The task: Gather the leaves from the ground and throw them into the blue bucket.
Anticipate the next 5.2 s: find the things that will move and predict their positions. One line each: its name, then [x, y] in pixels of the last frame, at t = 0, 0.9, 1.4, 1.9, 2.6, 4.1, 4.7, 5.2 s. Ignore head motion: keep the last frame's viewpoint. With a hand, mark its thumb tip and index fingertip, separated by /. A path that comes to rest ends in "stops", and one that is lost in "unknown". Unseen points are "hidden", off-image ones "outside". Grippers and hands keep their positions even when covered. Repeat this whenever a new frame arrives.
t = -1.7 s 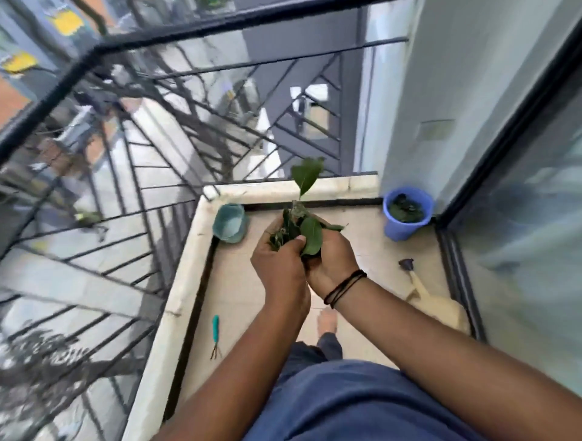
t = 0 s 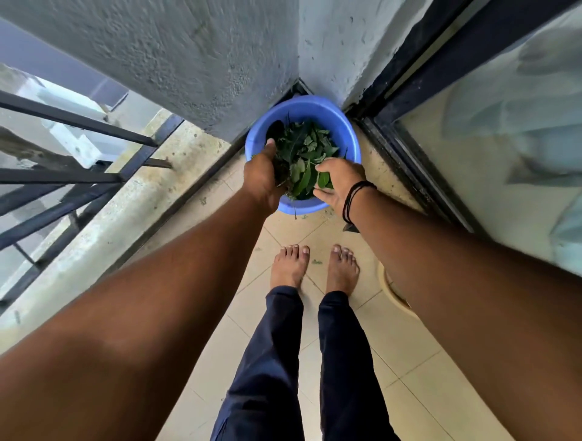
left hand: [277, 144]/[285, 150] [274, 164]/[297, 173] unknown
right hand: [314, 170]/[318, 166] [381, 176]/[363, 182] unknown

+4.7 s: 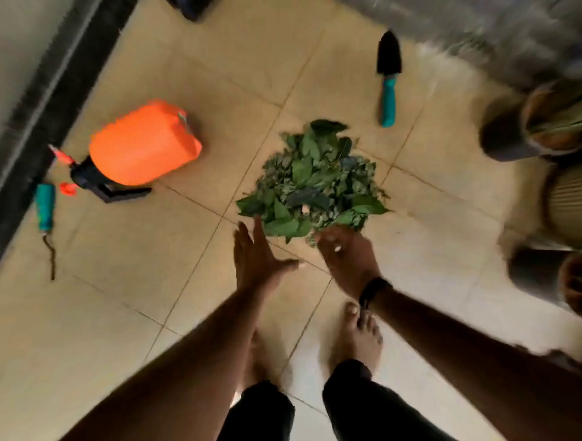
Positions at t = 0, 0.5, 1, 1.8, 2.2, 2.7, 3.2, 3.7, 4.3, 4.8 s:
bunch of green and dried leaves: hidden hidden hidden [322, 150] [322, 145] [288, 142] [253, 161] [284, 143] [326, 142] [318, 140]
left hand: [302, 258]/[247, 216] [300, 208]/[273, 170] [290, 162]/[266, 134] [307, 88]/[328, 108] [340, 122]/[342, 125] [296, 126]/[303, 127] [260, 147]/[271, 150] [278, 127]/[286, 125] [329, 102]/[330, 115] [319, 116]/[310, 120]
right hand: [321, 235]/[316, 237] [326, 130]/[337, 110] [311, 170]/[299, 132] [332, 149]/[325, 145] [329, 136]/[332, 124] [359, 142]/[349, 140] [289, 155]/[288, 128] [311, 144]/[308, 138] [323, 123]/[328, 127] [347, 134]/[348, 130]

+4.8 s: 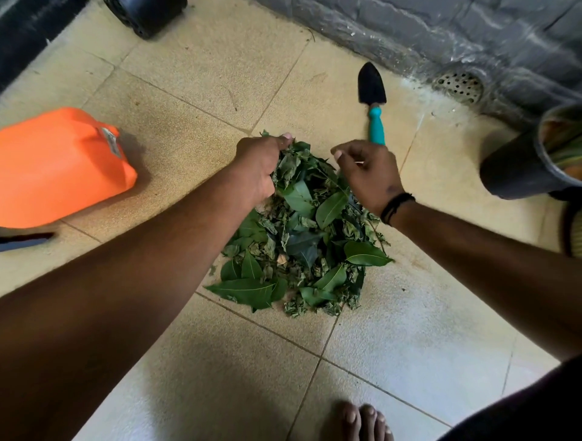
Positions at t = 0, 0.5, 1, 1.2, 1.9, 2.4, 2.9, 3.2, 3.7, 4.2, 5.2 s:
bunch of green and dried leaves: [296, 168] [307, 174] [329, 159] hidden hidden hidden hidden hidden hidden hidden hidden
left hand: [296, 136]/[286, 144] [290, 152]/[295, 156] [286, 159]/[296, 166] unknown
right hand: [334, 158]/[333, 156] [329, 170]/[317, 156] [360, 160]/[311, 168] unknown

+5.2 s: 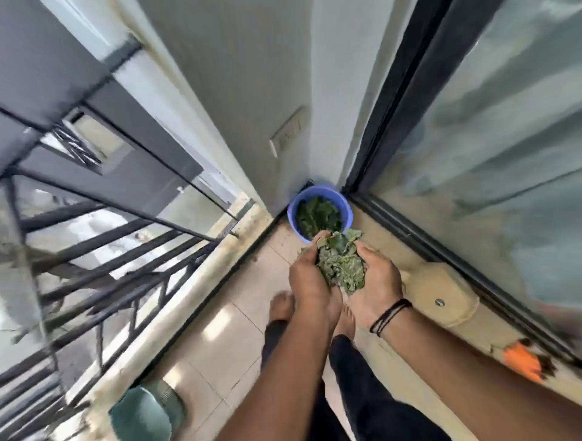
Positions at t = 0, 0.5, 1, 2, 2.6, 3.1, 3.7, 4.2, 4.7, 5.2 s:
bunch of green and dried leaves: [341, 261] [318, 218] [316, 213] [396, 251] hidden hidden hidden hidden hidden hidden
left hand: [324, 240]/[338, 233] [308, 219]/[315, 216] [307, 201]/[311, 206] outside unknown
right hand: [348, 248]/[336, 241] [320, 223]/[317, 217] [324, 225]/[324, 225] outside unknown

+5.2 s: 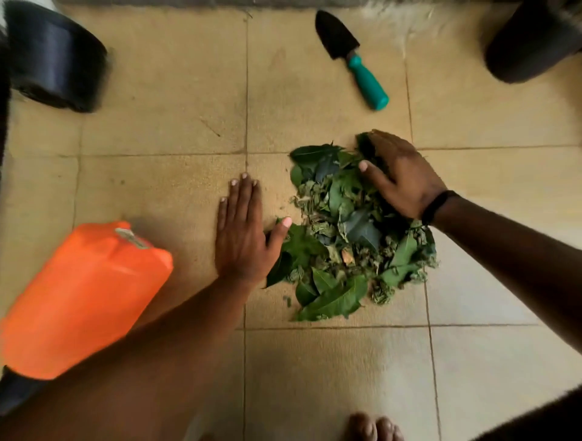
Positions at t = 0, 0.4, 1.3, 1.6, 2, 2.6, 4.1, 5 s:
bunch of broad green leaves: hidden hidden hidden hidden hidden [356, 185] [249, 212] [271, 191]
left hand: [282, 217]/[251, 183] [283, 218]/[252, 184] [284, 221]/[272, 187] [285, 222]/[275, 188] [283, 220]/[278, 192] [276, 143]/[267, 134] [259, 197]/[266, 194] [263, 177]/[279, 172]
right hand: [360, 162]/[368, 137] [334, 182]/[330, 161] [367, 182]/[370, 165] [338, 203]/[340, 166] [327, 215]/[311, 201] [352, 177]/[352, 176] [313, 178]/[296, 153] [345, 184]/[345, 160]

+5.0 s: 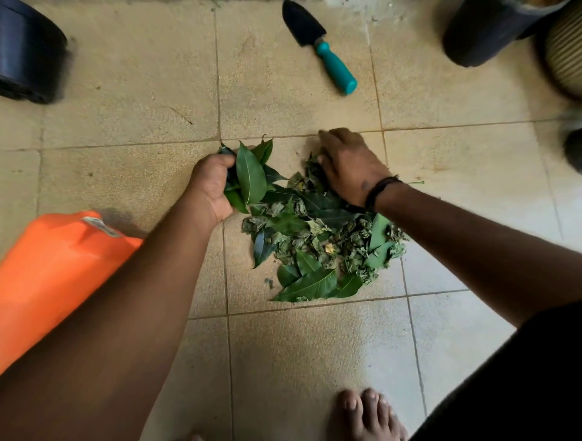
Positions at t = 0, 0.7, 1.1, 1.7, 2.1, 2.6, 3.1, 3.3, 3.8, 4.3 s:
bunch of broad green leaves: [249, 175] [319, 166] [331, 175] [258, 173] [264, 180] [324, 168] [392, 102] hidden hidden hidden
left hand: [241, 161]/[257, 155] [309, 137]/[315, 139] [353, 151]/[343, 151] [275, 163]/[271, 161] [276, 168]/[276, 168] [321, 158]/[320, 161] [405, 25]/[368, 77] unknown
right hand: [322, 164]/[321, 141] [324, 144]/[327, 122] [336, 148]/[340, 147] [355, 139]/[347, 132] [306, 205]/[293, 192] [327, 164]/[320, 146] [415, 122]/[371, 127] unknown

